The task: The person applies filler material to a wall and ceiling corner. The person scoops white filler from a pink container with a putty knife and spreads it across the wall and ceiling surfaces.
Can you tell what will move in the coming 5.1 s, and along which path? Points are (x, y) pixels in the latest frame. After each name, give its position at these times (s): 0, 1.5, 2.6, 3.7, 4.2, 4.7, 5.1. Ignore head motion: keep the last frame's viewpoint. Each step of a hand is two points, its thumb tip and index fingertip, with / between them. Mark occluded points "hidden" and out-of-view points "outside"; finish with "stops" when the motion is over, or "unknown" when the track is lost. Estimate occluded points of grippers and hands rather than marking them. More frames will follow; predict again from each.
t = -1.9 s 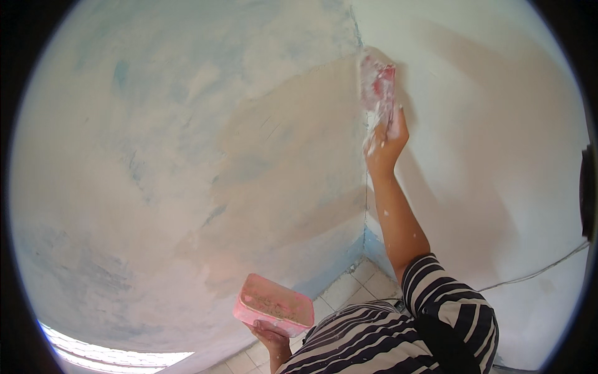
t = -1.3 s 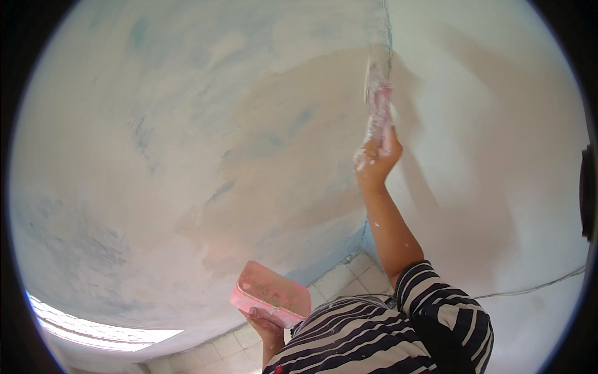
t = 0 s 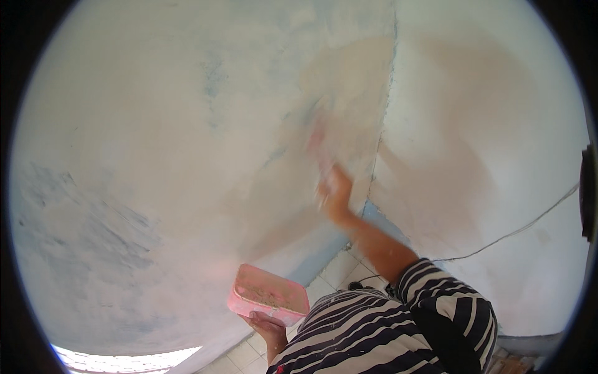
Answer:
pink plastic container: (268, 295) (274, 297) (295, 262) (285, 260) (290, 262) (293, 264) (295, 270)
red putty knife: (319, 142) (378, 153) (306, 169) (271, 195) (330, 153) (352, 128) (335, 158)
left hand: (250, 313)/(240, 302) (260, 308)/(252, 294) (278, 274)/(263, 268) (274, 270)/(262, 263) (279, 274)/(267, 266) (284, 275)/(271, 266) (284, 280)/(272, 270)
right hand: (331, 176)/(325, 164) (373, 169)/(372, 159) (317, 177)/(308, 164) (287, 205)/(282, 196) (329, 163)/(329, 148) (344, 149)/(344, 139) (338, 175)/(333, 163)

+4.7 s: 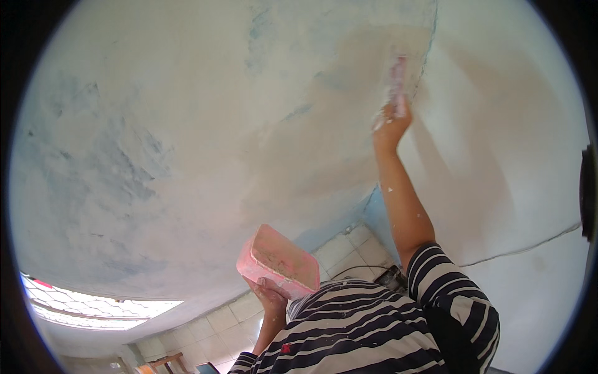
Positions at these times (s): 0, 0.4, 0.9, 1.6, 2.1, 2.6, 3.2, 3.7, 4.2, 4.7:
pink plastic container: (278, 263) (280, 271) (281, 270) (280, 275) (280, 274) (278, 274) (278, 273) (279, 273) (283, 276) (286, 275)
red putty knife: (399, 79) (369, 115) (285, 190) (371, 169) (319, 186) (339, 165) (338, 170) (352, 175) (450, 119) (463, 124)
right hand: (384, 107)/(385, 93) (369, 141)/(364, 121) (316, 197)/(303, 179) (376, 169)/(369, 152) (340, 196)/(339, 171) (361, 180)/(361, 157) (355, 191)/(357, 168) (352, 201)/(352, 183) (434, 151)/(437, 137) (445, 156)/(445, 140)

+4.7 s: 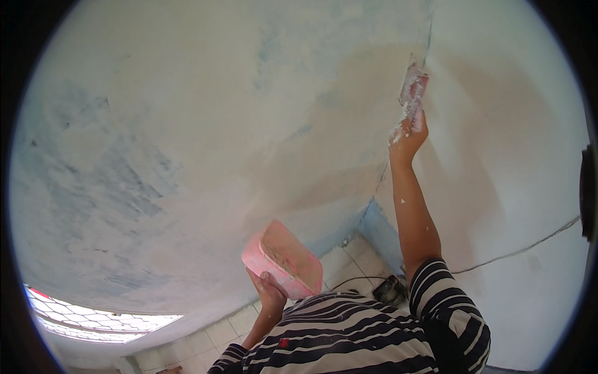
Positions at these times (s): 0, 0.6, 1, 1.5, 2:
red putty knife: (414, 89) (389, 91) (420, 82) (397, 82) (364, 101)
right hand: (404, 118)/(401, 105) (378, 115)/(379, 108) (411, 101)/(409, 105) (392, 107)/(387, 102) (369, 118)/(367, 114)

